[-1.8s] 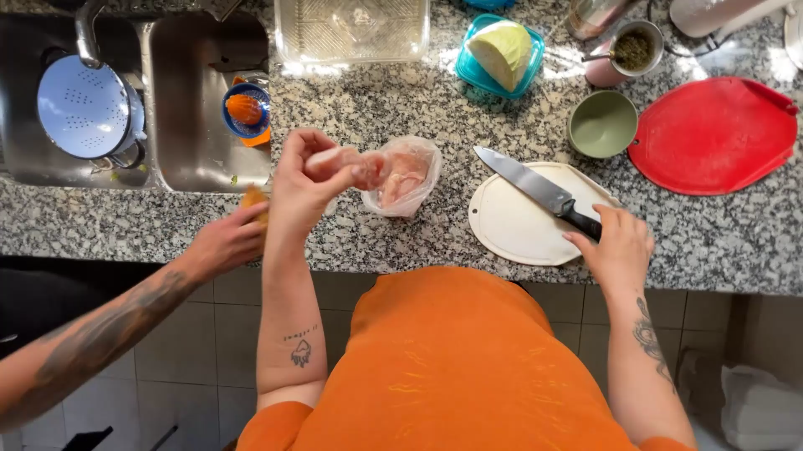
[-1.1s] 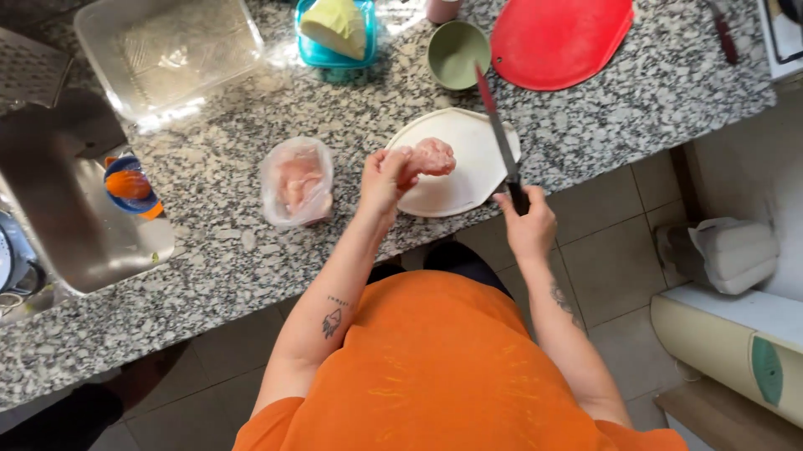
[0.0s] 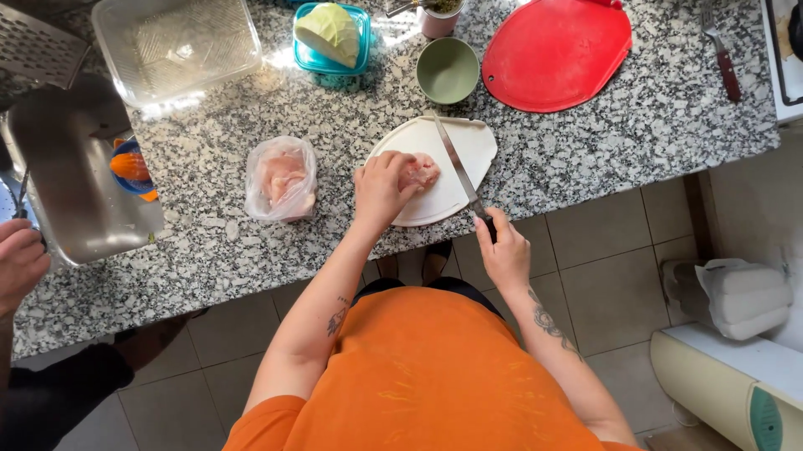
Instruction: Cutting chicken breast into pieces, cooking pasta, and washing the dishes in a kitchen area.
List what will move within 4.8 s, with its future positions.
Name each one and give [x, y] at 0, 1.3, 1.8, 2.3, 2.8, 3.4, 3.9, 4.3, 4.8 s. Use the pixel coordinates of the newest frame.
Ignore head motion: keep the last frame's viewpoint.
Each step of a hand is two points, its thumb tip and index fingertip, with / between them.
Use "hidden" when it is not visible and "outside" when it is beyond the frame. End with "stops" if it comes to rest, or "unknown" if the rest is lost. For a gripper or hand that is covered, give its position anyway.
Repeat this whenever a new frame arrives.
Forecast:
black-handled kitchen knife: [462, 175] [451, 182] [446, 184] [443, 186] [438, 181] [429, 163] [430, 172] [432, 184] [427, 166]
left hand: [416, 189]/[412, 161] [424, 182]/[423, 178] [425, 184]/[426, 162] [423, 185]/[425, 161] [423, 185]/[422, 159] [422, 188]/[422, 160] [417, 184]/[417, 162] [417, 185]/[417, 165] [412, 184]/[411, 160]
right hand: [476, 220]/[485, 212] [468, 228]/[477, 217] [467, 234]/[473, 228] [462, 238]/[470, 236] [453, 223]/[459, 225] [445, 206]/[450, 208] [444, 215]/[449, 217] [445, 230]/[452, 233] [441, 202]/[448, 200]

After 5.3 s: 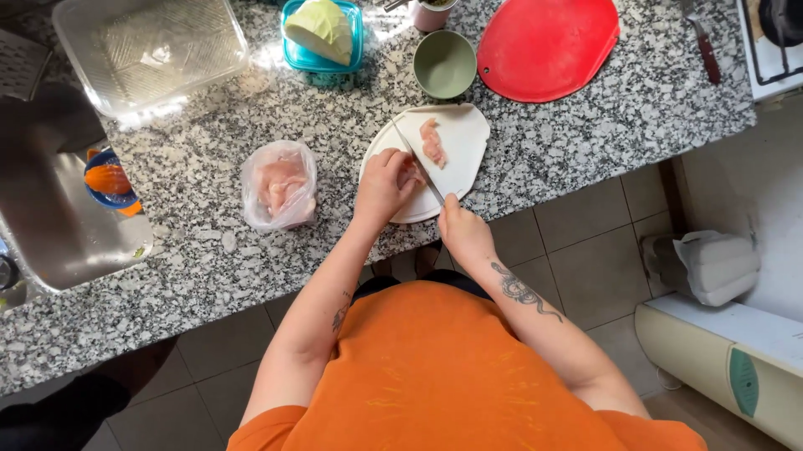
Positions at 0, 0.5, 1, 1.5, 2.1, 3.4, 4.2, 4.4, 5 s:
black-handled kitchen knife: [422, 169] [407, 145] [428, 162] [412, 170] [419, 175] [388, 154] [406, 164] [394, 175] [379, 163]
raw chicken breast piece: [408, 175] [407, 174] [406, 177] [401, 180] [400, 179] [399, 186] [394, 192] [387, 191] [386, 184]
left hand: [414, 183]/[410, 160] [413, 181]/[410, 162] [412, 185]/[407, 165] [408, 185]/[402, 168] [407, 185]/[401, 167] [405, 194]/[396, 173] [398, 203]/[385, 183] [395, 197]/[385, 181] [394, 193]/[381, 179]
right hand: [444, 212]/[449, 214] [425, 191]/[430, 189] [448, 192]/[451, 191] [431, 207]/[436, 206] [440, 211]/[444, 207] [416, 196]/[421, 195] [434, 205]/[440, 201] [426, 215]/[431, 214] [404, 199]/[407, 196]

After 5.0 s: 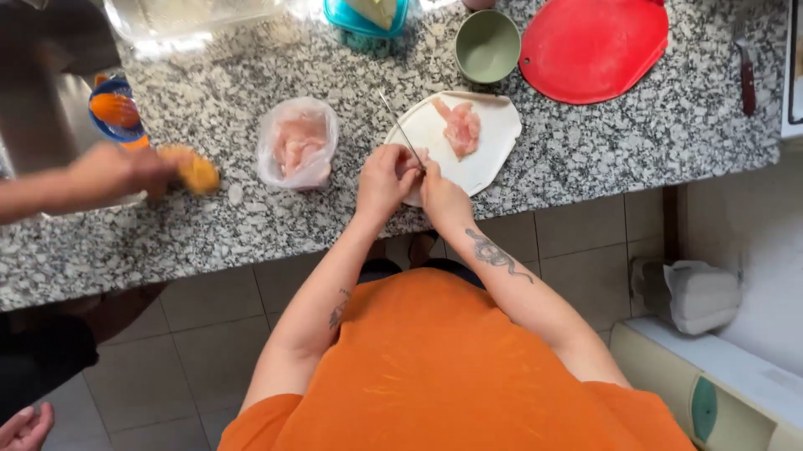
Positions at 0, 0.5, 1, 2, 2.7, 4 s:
black-handled kitchen knife: [406, 140] [440, 136] [464, 170] [440, 133] [455, 159] [440, 147]
raw chicken breast piece: [410, 163] [406, 172] [426, 148] [429, 150] [434, 149] [425, 151]
left hand: [416, 173]/[406, 157] [416, 180]/[404, 162] [429, 146]/[429, 138] [435, 156]/[434, 145] [443, 156]/[440, 146] [430, 151]/[428, 140]
right hand: [426, 181]/[429, 179] [457, 179]/[468, 182] [480, 213]/[491, 216] [456, 179]/[458, 171] [472, 198]/[477, 185] [457, 190]/[463, 189]

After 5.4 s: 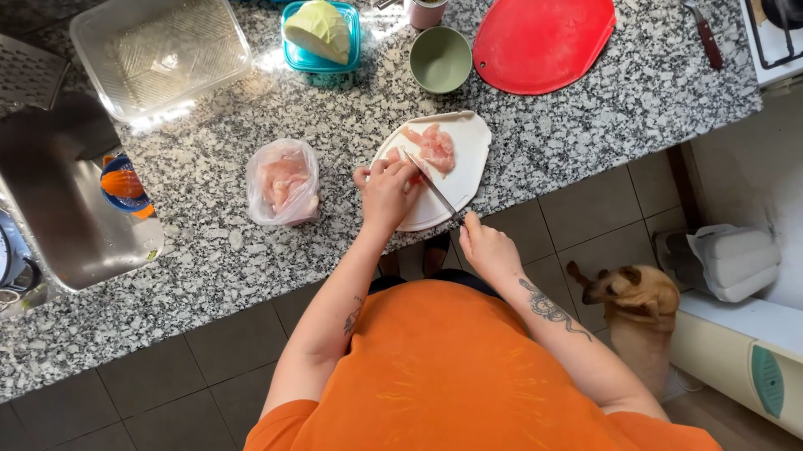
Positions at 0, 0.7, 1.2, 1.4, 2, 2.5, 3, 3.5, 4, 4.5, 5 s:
black-handled kitchen knife: [435, 190] [444, 181] [450, 193] [449, 189] [479, 187] [464, 193] [467, 191] [440, 194] [417, 168] [423, 186] [428, 175]
raw chicken breast piece: [404, 172] [400, 169] [396, 176] [391, 175] [402, 181] [399, 182] [397, 185] [396, 185] [390, 183] stops
left hand: [420, 182]/[414, 176] [409, 184]/[385, 155] [397, 207]/[387, 188] [384, 200]/[376, 174] [403, 203]/[391, 159] [409, 181]/[405, 164] [415, 196]/[411, 193] [417, 186]/[413, 176] [412, 181]/[408, 174] [406, 175]/[403, 175] [406, 177]/[404, 177]
right hand: [463, 232]/[470, 231] [468, 224]/[479, 221] [471, 239]/[481, 239] [471, 233]/[481, 232] [496, 235]/[505, 237] [490, 240]/[499, 241] [492, 240]/[500, 243] [466, 239]/[474, 240] [434, 205]/[438, 203] [444, 225]/[451, 226] [449, 214]/[455, 214]

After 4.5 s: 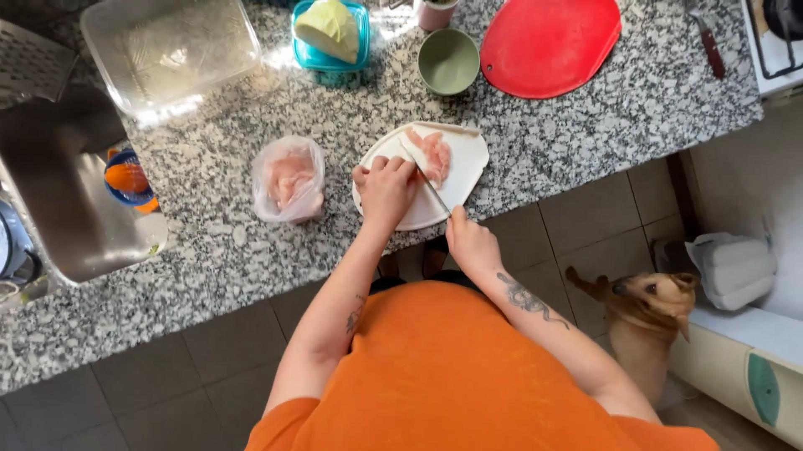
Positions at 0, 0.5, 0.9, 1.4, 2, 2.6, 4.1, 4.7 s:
black-handled kitchen knife: [429, 185] [434, 175] [428, 190] [439, 182] [468, 184] [471, 178] [427, 166] [447, 174]
raw chicken breast piece: [395, 179] [395, 184] [393, 182] [386, 183] [374, 190] stops
left hand: [412, 174]/[410, 174] [413, 176]/[410, 177] [411, 178]/[410, 178] [411, 182]/[413, 162] [414, 157]/[422, 138] [439, 175]/[442, 163] [423, 175]/[415, 174] [428, 179]/[424, 162]
right hand: [449, 225]/[457, 226] [455, 214]/[460, 215] [446, 227]/[454, 227] [457, 224]/[469, 223] [488, 231]/[497, 230] [488, 227]/[497, 228] [441, 205]/[448, 205] [464, 216]/[473, 215]

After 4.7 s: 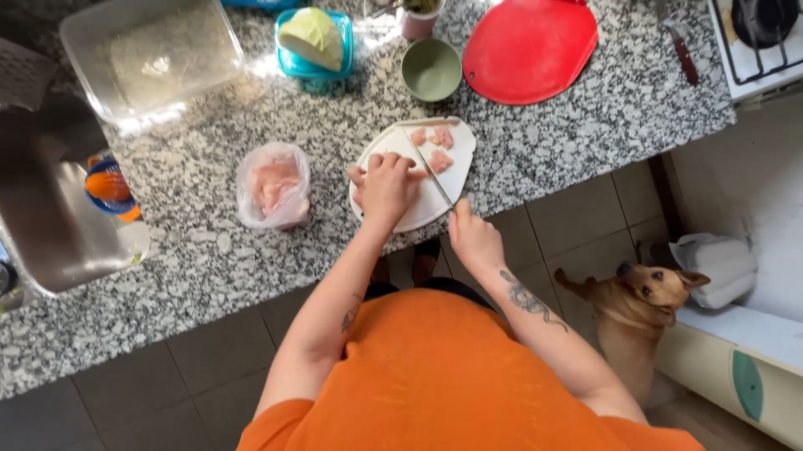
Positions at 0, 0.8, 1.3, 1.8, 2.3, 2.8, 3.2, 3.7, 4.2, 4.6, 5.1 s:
black-handled kitchen knife: [433, 177] [434, 172] [421, 172] [434, 174] [430, 180] [436, 177] [450, 167] [474, 170] [474, 174] [447, 175] [425, 161]
left hand: [414, 182]/[410, 166] [422, 175]/[416, 164] [412, 171]/[408, 172] [417, 171]/[412, 170] [406, 167]/[401, 160] [418, 174]/[410, 165] [421, 177]/[422, 156] [412, 153]/[412, 143] [420, 168]/[415, 153] [420, 166]/[416, 155] [417, 170]/[416, 165]
right hand: [450, 218]/[459, 218] [447, 202]/[453, 205] [437, 212]/[444, 211] [449, 205]/[456, 203] [445, 216]/[453, 212] [452, 209]/[459, 207] [465, 213]/[475, 212] [484, 216]/[492, 219] [484, 221]/[493, 222] [464, 219]/[473, 219] [442, 199]/[445, 200]

